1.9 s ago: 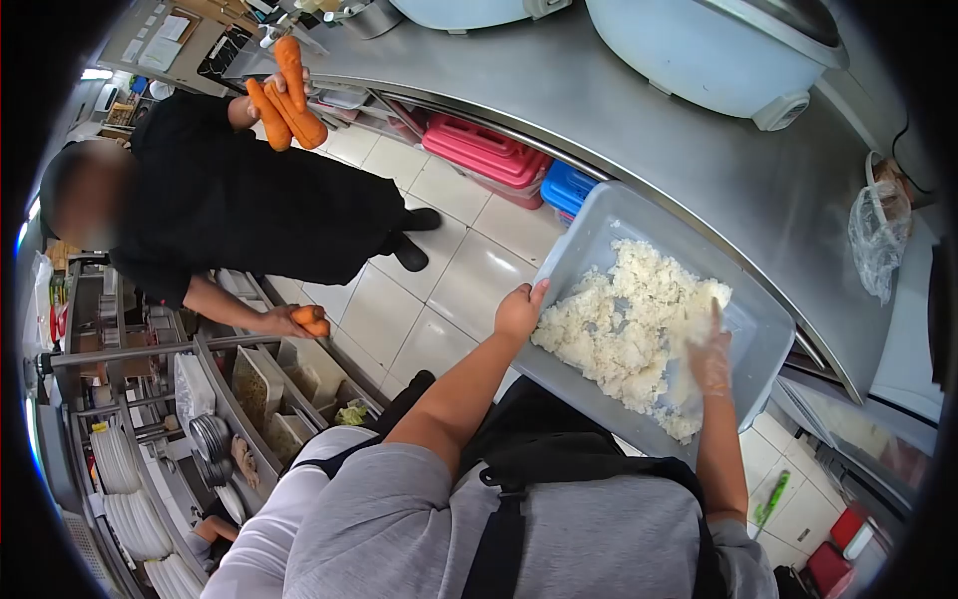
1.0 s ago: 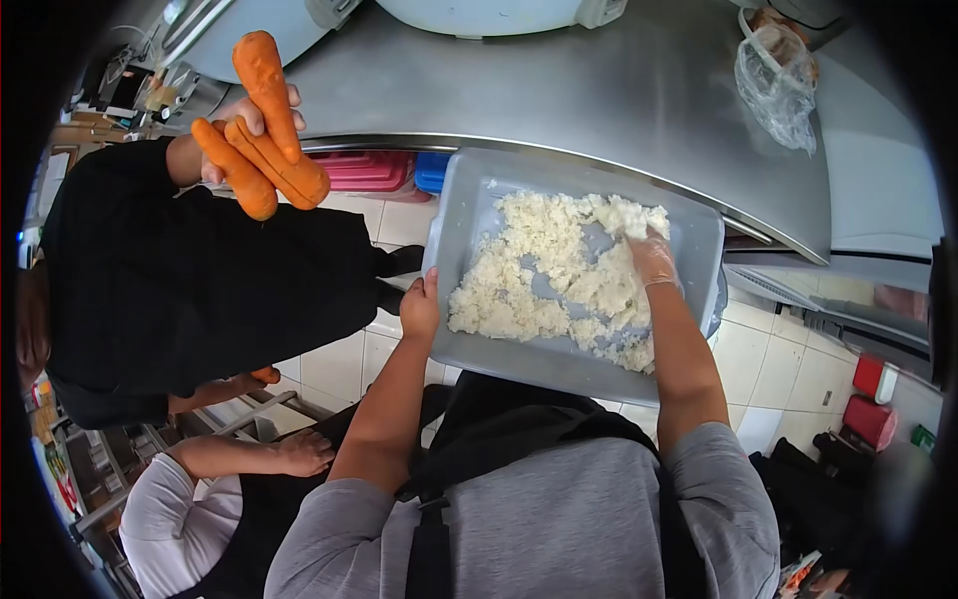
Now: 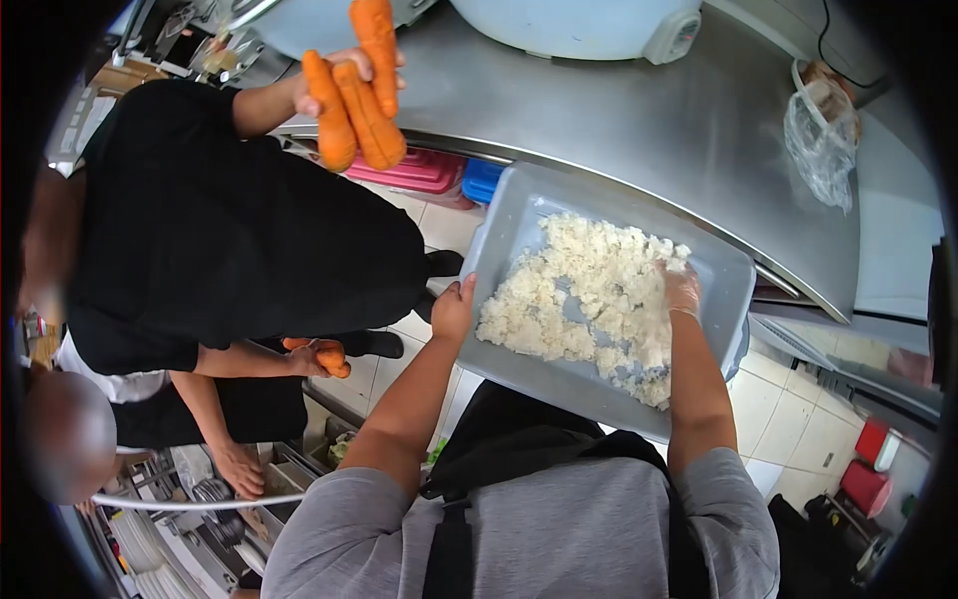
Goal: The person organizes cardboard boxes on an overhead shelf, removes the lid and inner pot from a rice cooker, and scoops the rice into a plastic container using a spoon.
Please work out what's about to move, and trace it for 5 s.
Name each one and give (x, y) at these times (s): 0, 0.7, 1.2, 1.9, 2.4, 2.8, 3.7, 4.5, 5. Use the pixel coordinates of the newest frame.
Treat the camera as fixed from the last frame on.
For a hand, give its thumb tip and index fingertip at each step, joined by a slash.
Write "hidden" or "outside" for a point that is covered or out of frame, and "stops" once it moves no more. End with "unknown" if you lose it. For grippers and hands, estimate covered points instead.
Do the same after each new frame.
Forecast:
gray plastic tub: (606, 299) (597, 293) (596, 294) (603, 306) (608, 302) (600, 299) (598, 293) (598, 296) (596, 271)
left hand: (471, 276)/(462, 288) (473, 276)/(464, 291) (473, 277)/(461, 289) (471, 278)/(461, 294) (473, 276)/(467, 298) (473, 276)/(466, 296) (471, 275)/(464, 296) (452, 296)/(435, 301) (402, 146)/(392, 135)
right hand: (653, 264)/(672, 257) (517, 275)/(513, 248) (546, 347)/(541, 322) (672, 298)/(678, 268) (667, 258)/(677, 277) (567, 263)/(578, 218) (630, 333)/(637, 311) (697, 294)/(702, 303) (671, 312)/(688, 274)

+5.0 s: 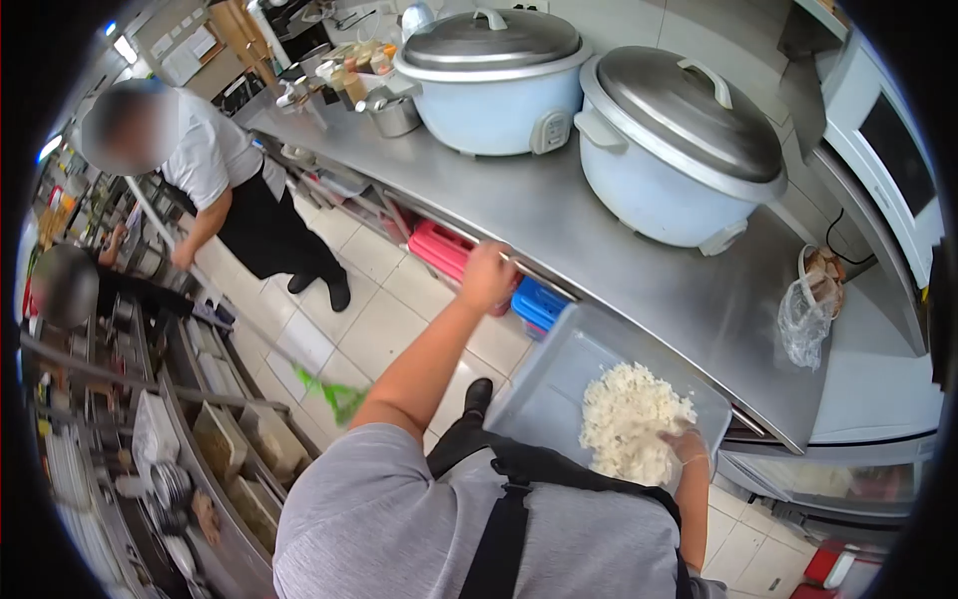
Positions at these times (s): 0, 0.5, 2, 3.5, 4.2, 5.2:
steel rice cooker lid: (689, 112) (689, 112) (673, 97) (491, 20) outside outside
metal inner rice pot: (678, 141) (678, 141) (678, 141) (678, 141) (678, 141) (697, 126)
left hand: (514, 264)/(506, 250) (600, 368)/(612, 367) (494, 3)/(506, 3) (393, 62)/(420, 45) (455, 45)/(462, 28) (663, 37)/(652, 41)
right hand: (664, 437)/(682, 410) (614, 391)/(622, 392) (700, 63)/(710, 44) outside (618, 44)/(643, 34) (792, 205)/(790, 216)

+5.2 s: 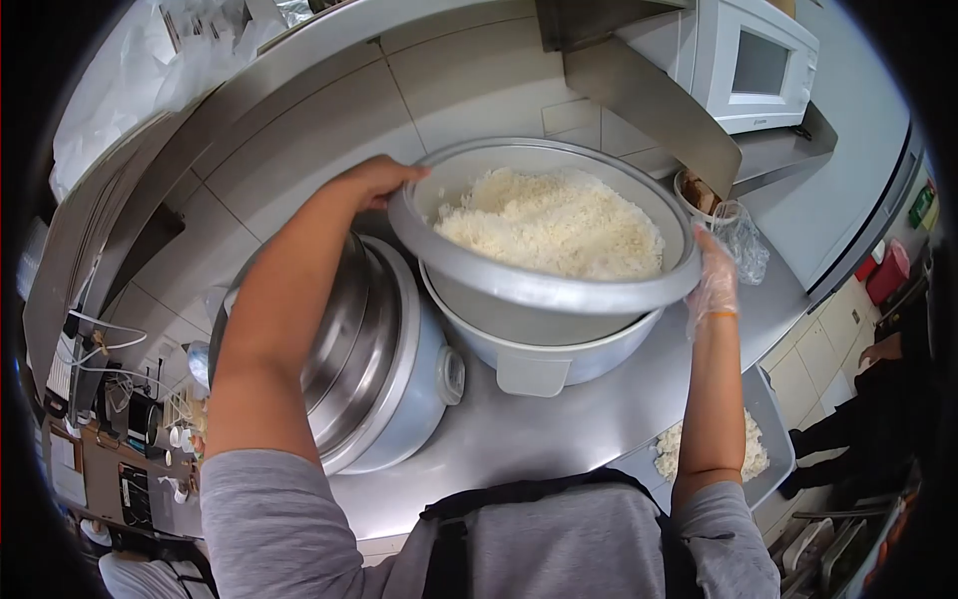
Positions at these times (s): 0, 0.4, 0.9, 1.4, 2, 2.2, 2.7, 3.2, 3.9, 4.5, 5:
metal inner rice pot: (546, 240) (527, 248) (440, 476) (494, 341) (665, 353) (701, 374) (733, 374) (716, 368) (751, 367) (786, 371) (771, 383)
left hand: (427, 174)/(417, 187) (368, 138)/(374, 156) (304, 200)/(326, 217) (425, 188)/(428, 161) (741, 218)/(712, 160) (765, 204)/(733, 152) (770, 206)/(738, 159) (774, 204)/(729, 175) (786, 196)/(745, 155) (832, 216)/(804, 177) (817, 239)/(787, 191)
right hand: (696, 224)/(689, 224) (744, 215)/(735, 213) (780, 516)/(774, 476) (636, 502)/(641, 488) (626, 442)/(631, 453) (659, 413)/(680, 403) (639, 234)/(639, 197) (643, 247)/(639, 180) (653, 260)/(649, 191) (701, 250)/(704, 180) (715, 318)/(736, 275)

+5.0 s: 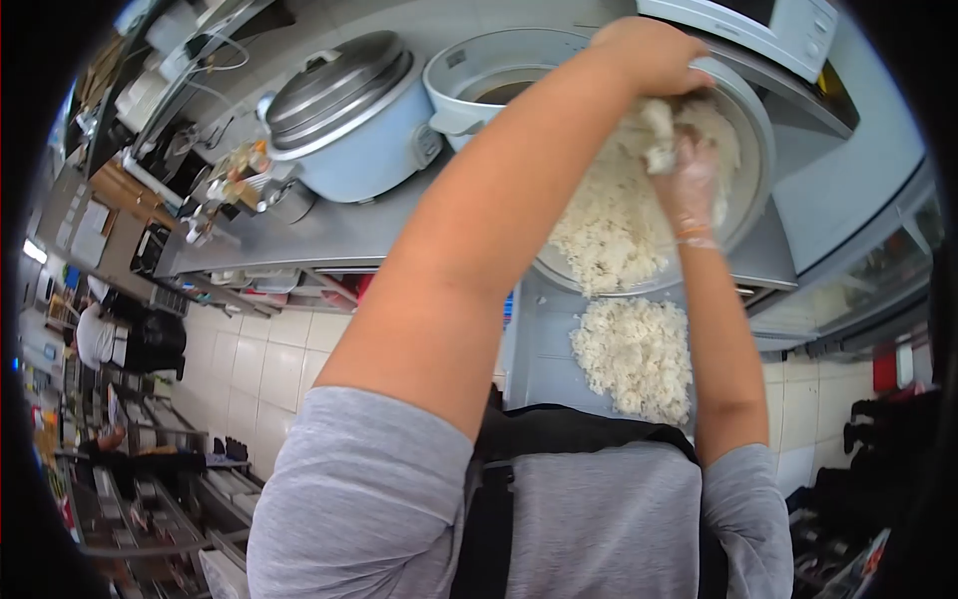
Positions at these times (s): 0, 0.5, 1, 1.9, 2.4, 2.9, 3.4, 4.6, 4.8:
metal inner rice pot: (647, 177) (643, 181) (676, 204) (652, 176) (647, 177) (668, 181) (676, 184) (676, 198) (673, 197)
white rice spoon: hidden hidden hidden hidden hidden hidden hidden (245, 182) (204, 201)
left hand: (710, 86)/(699, 59) (693, 77)/(679, 52) (744, 126)/(728, 96) (695, 113)/(683, 74) (641, 118)/(637, 59) (473, 204)/(466, 154) (478, 189)/(453, 141) (252, 189)/(249, 187) (228, 191)/(227, 184)
right hand: (648, 161)/(672, 133) (645, 260)/(673, 231) (644, 261)/(672, 257) (600, 276)/(601, 282) (615, 272)/(611, 277) (623, 278)/(620, 276) stops

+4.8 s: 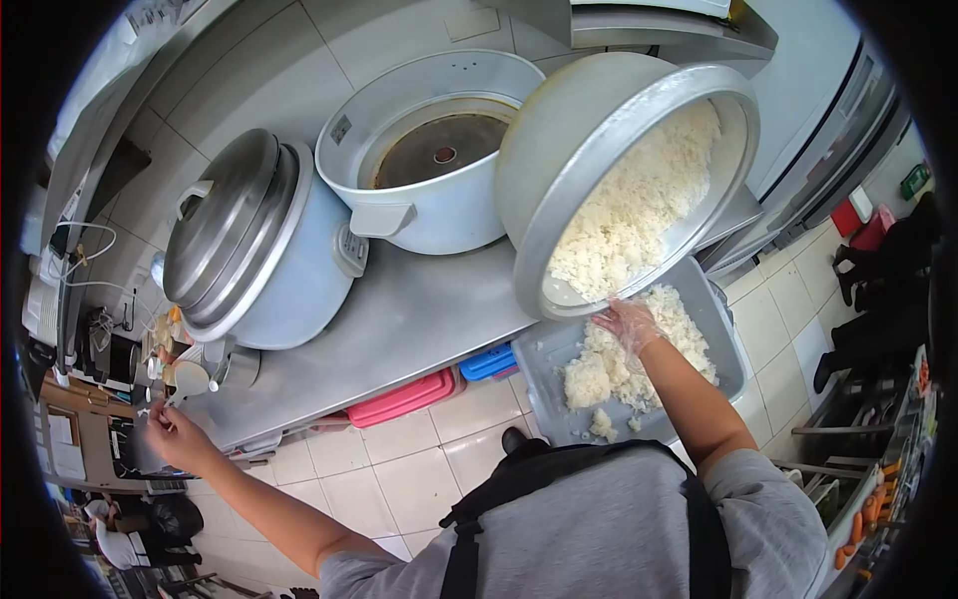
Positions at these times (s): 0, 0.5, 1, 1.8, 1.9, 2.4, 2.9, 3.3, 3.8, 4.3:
metal inner rice pot: (629, 187) (612, 176) (696, 216) (699, 211) (695, 210) (690, 202) (689, 205) (698, 212) (697, 215) (683, 208)
white rice spoon: (150, 434) (631, 362) (628, 362) (649, 330) (683, 262) (680, 248) (678, 234) (676, 223) (677, 265) hidden
left hand: (167, 411)/(161, 402) (626, 377)/(633, 358) (704, 104)/(680, 72) (702, 123)/(667, 90) (707, 125)/(667, 91) (711, 119)/(674, 87) (735, 114)/(675, 93) (748, 118)/(690, 90) (744, 115)/(683, 88) (718, 109)/(654, 87)
right hand: (608, 298)/(611, 294) (604, 295)/(601, 297) (607, 306)/(600, 301) (678, 330)/(682, 329) (709, 284)/(711, 282) (691, 201)/(688, 198) (672, 192)/(669, 190) (692, 244)/(692, 244) (717, 301)/(715, 298) (680, 207)/(679, 207)

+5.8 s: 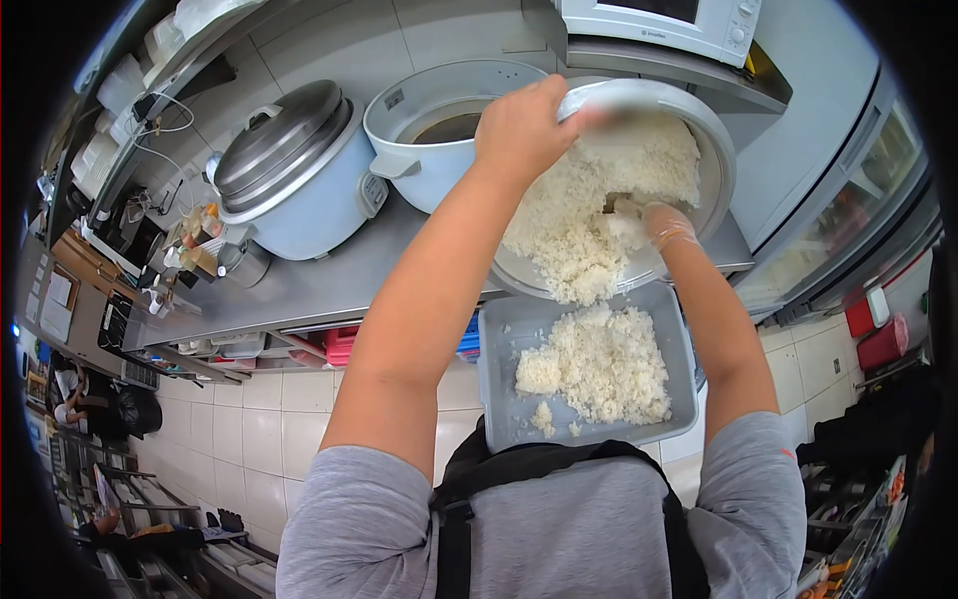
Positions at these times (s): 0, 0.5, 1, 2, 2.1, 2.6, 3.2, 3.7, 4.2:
metal inner rice pot: (606, 192) (601, 190) (604, 194) (597, 178) (596, 176) (608, 186) (593, 181) (568, 174) (564, 178)
white rice spoon: (626, 219) (604, 236) (607, 242) hidden hidden (586, 260) hidden hidden (549, 262)
left hand: (610, 121)/(552, 108) (576, 126)/(517, 124) (578, 126)/(518, 127) (534, 142)/(490, 145) (531, 143)/(490, 145) (534, 143)/(493, 145) (499, 167)/(475, 163) (472, 182)/(453, 184) (466, 190)/(441, 189)
right hand: (645, 214)/(648, 214) (619, 249)/(620, 250) (623, 262)/(624, 258) (587, 211)/(589, 211) (586, 218)/(588, 219) (608, 276)/(608, 266) (584, 191)/(580, 183) (549, 214)/(547, 208) (572, 273)/(571, 259)

